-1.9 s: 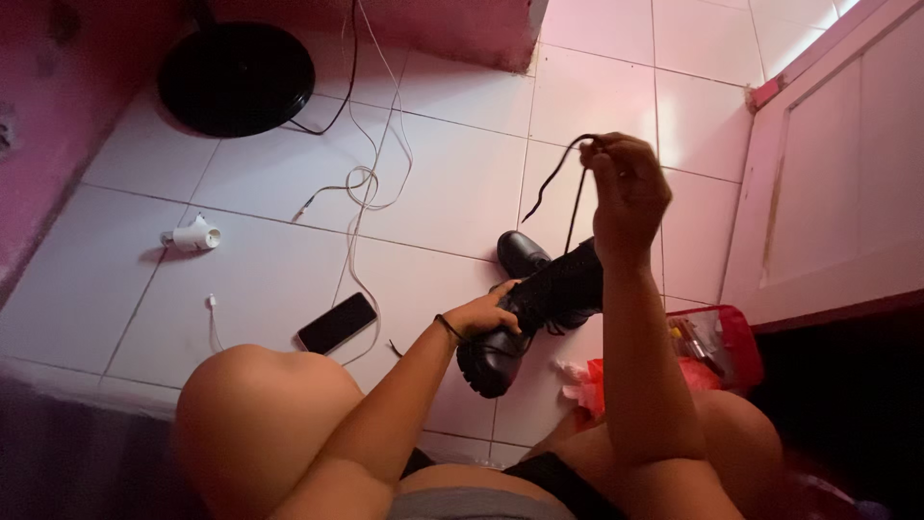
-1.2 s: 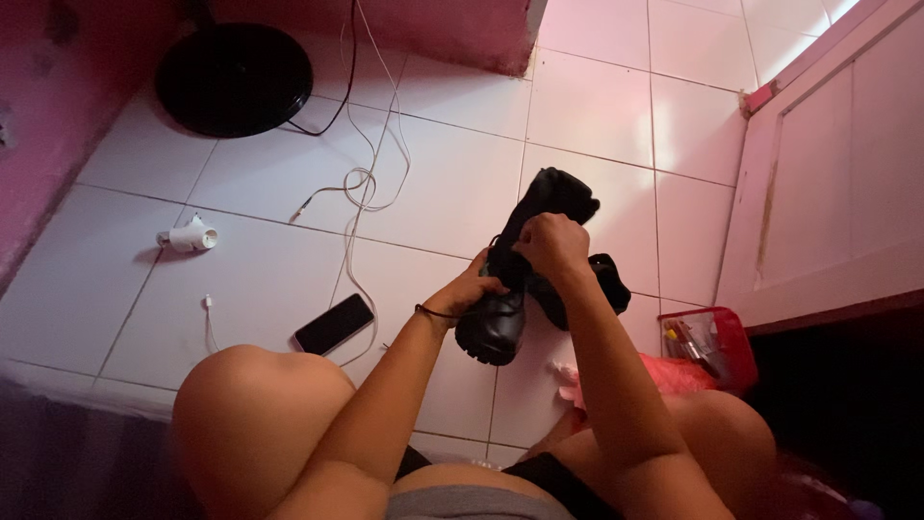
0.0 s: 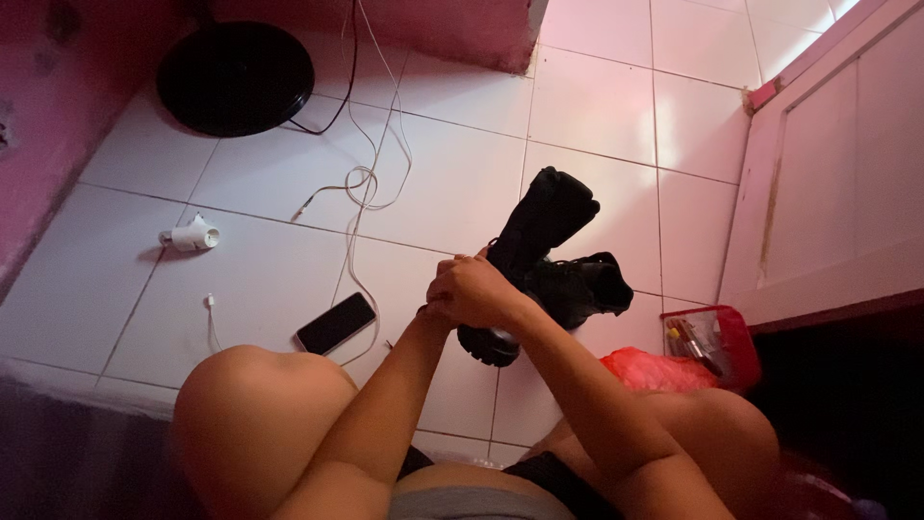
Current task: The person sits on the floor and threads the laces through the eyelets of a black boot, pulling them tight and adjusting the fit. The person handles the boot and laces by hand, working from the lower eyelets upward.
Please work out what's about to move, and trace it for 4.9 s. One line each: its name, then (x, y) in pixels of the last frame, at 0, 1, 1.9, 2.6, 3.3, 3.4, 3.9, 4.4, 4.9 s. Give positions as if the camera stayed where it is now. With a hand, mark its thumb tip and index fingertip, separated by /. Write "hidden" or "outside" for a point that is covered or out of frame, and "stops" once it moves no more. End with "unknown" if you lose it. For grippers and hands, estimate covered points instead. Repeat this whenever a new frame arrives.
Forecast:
black boot: (520, 260) (515, 274) (511, 262) (506, 259) (512, 277) (514, 277) (514, 276) (505, 263) (502, 266)
black shoelace: (474, 263) (533, 201) (559, 183) (593, 193) (569, 179) (558, 179) (555, 191) (521, 262) (501, 248)
left hand: (493, 280)/(496, 254) (508, 303)/(506, 248) (500, 292)/(495, 245) (496, 286)/(490, 243) (502, 304)/(491, 257) (503, 305)/(496, 258) (503, 304)/(495, 255) (496, 292)/(487, 247) (500, 290)/(488, 243)
right hand: (434, 304)/(433, 299) (551, 179)/(552, 175) (581, 175)/(575, 158) (635, 164)/(636, 143) (589, 171)/(577, 146) (581, 172)/(567, 144) (570, 185)/(562, 173) (541, 240)/(534, 237) (515, 236)/(510, 232)

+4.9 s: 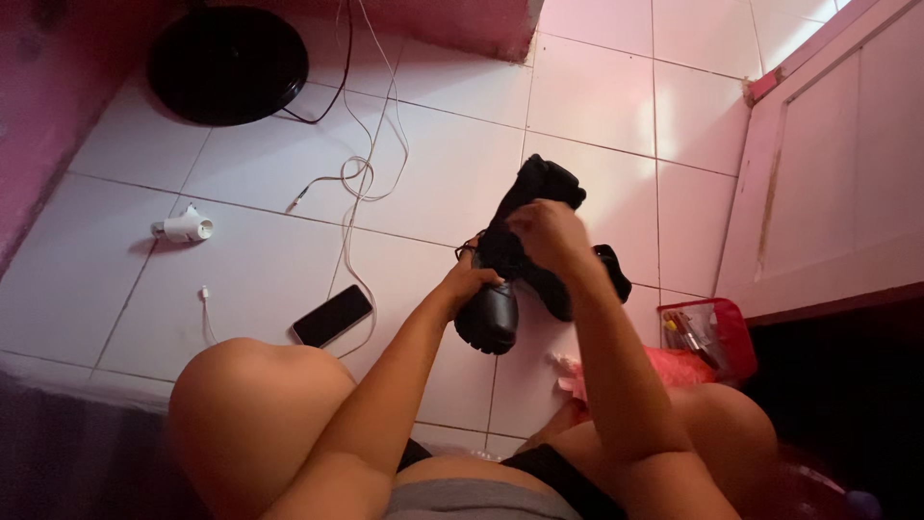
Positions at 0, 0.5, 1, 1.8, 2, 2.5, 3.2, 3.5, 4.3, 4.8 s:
black boot: (502, 257) (530, 258) (505, 244) (503, 237) (503, 237) (501, 237) (505, 251) (505, 253) (500, 260) (498, 266)
black shoelace: (502, 238) (474, 255) (512, 218) (522, 208) (519, 218) (517, 216) (498, 231) (502, 237) (503, 231) (508, 246)
left hand: (500, 281)/(488, 233) (511, 290)/(495, 272) (500, 274)/(474, 224) (496, 269)/(485, 222) (497, 270)/(488, 223) (496, 269)/(489, 223) (503, 278)/(487, 226) (501, 280)/(482, 231) (498, 287)/(476, 232) (497, 292)/(483, 239)
right hand: (517, 226)/(511, 222) (485, 260)/(475, 259) (528, 209)/(520, 199) (543, 192)/(527, 187) (527, 215)/(524, 203) (530, 199)/(520, 197) (509, 224)/(502, 223) (507, 236)/(506, 227) (519, 238)/(507, 235) (519, 243)/(513, 244)

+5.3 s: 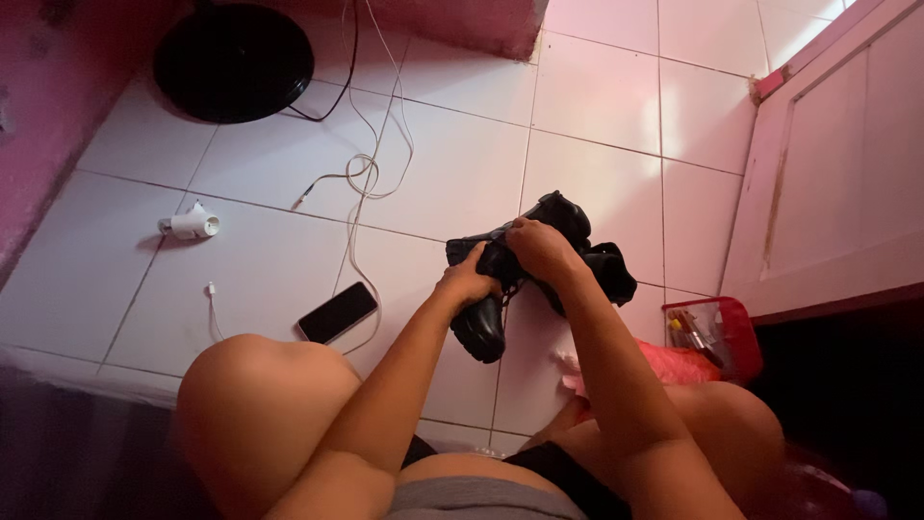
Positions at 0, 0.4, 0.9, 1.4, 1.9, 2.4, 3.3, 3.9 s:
black boot: (501, 267) (500, 267) (500, 263) (499, 249) (498, 234) (497, 224) stops
black shoelace: (510, 248) (507, 250) (501, 240) (494, 231) (499, 237) (494, 231) (500, 221) (497, 235)
left hand: (498, 294)/(479, 240) (501, 295)/(486, 240) (499, 286)/(484, 237) (495, 275)/(472, 228) (495, 263)/(473, 219) (496, 258)/(475, 212) (484, 251)/(461, 212) (493, 256)/(472, 212)
right hand: (520, 246)/(514, 244) (518, 247)/(513, 246) (507, 243)/(503, 238) (511, 228)/(497, 226) (507, 229)/(505, 229) (496, 231)/(500, 215) (513, 219)/(516, 218) (499, 236)/(505, 229)

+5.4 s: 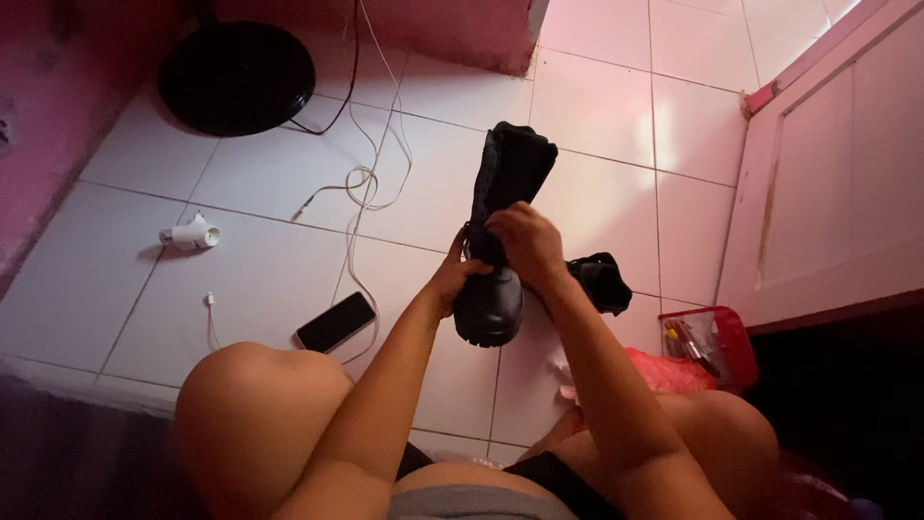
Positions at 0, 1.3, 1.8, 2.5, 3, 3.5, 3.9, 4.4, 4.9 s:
black boot: (492, 238) (497, 235) (499, 235) (497, 239) (472, 225) (455, 221) (470, 226) (481, 228) (485, 228)
black shoelace: (489, 234) (554, 206) (536, 210) (559, 202) (574, 209) (611, 219) (573, 224) (494, 230) (503, 229)
left hand: (489, 270)/(470, 225) (487, 269)/(475, 222) (487, 270)/(478, 221) (488, 272)/(480, 227) (464, 253)/(456, 217) (453, 249)/(445, 215) (465, 253)/(452, 218) (476, 255)/(470, 225) (476, 256)/(471, 223)
right hand: (494, 226)/(489, 223) (581, 191)/(580, 188) (540, 212)/(541, 200) (577, 185)/(582, 186) (616, 210)/(622, 204) (737, 217)/(735, 218) (637, 178)/(634, 161) (504, 243)/(493, 225) (514, 232)/(512, 217)

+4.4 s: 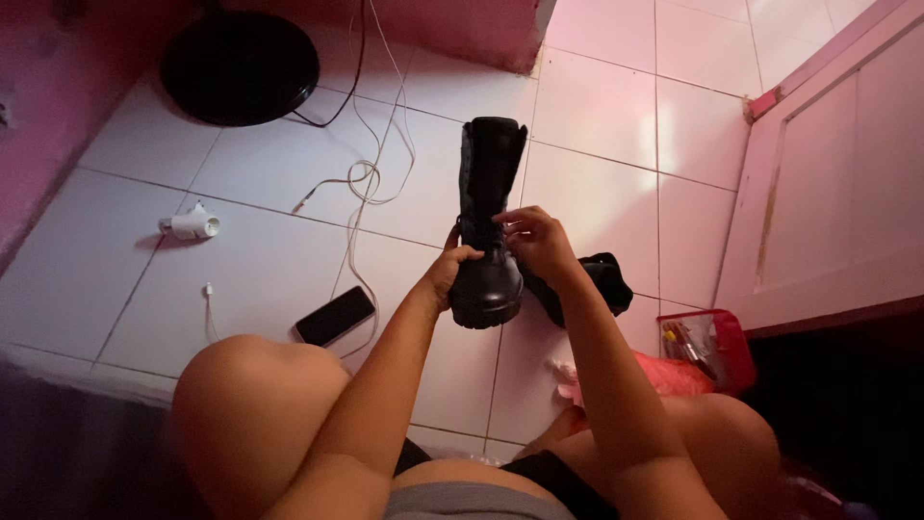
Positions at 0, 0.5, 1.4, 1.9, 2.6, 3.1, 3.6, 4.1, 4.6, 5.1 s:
black shoelace: (498, 228) (507, 227) (552, 217) (491, 237) (499, 244) (503, 249) (491, 252) (503, 254) (494, 246) (482, 247)
right hand: (508, 241)/(497, 223) (518, 231)/(517, 215) (602, 215)/(600, 221) (474, 268)/(450, 260) (525, 235)/(525, 226) (528, 235)/(529, 230) (526, 235)/(522, 212) (520, 252)/(520, 247) (503, 238)/(509, 235) (484, 252)/(494, 237)

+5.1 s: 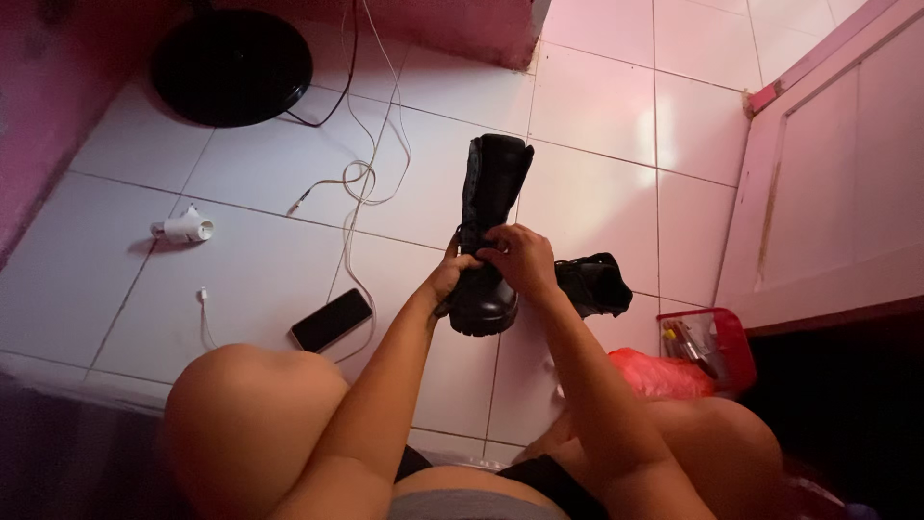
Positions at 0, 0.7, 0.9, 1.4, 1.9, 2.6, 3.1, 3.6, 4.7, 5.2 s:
black boot: (485, 235) (492, 238) (492, 238) (500, 243) (501, 245) (501, 247) (501, 249) (500, 250) (506, 262) (500, 274)
black shoelace: (479, 248) (509, 234) (508, 234) (517, 232) (519, 232) (517, 236) (517, 238) (510, 244) (516, 251) (525, 238)
left hand: (478, 261)/(474, 228) (482, 265)/(484, 228) (480, 267)/(484, 231) (488, 270)/(486, 234) (490, 271)/(490, 239) (494, 273)/(492, 236) (496, 276)/(491, 237) (494, 278)/(482, 236) (498, 291)/(474, 249) (499, 297)/(477, 252)
right hand: (481, 253)/(491, 238) (527, 222)/(523, 217) (519, 226)/(518, 223) (532, 219)/(529, 222) (533, 220)/(529, 224) (530, 222)/(526, 227) (525, 224)/(528, 224) (514, 232)/(521, 230) (528, 242)/(527, 247) (540, 209)/(538, 186)

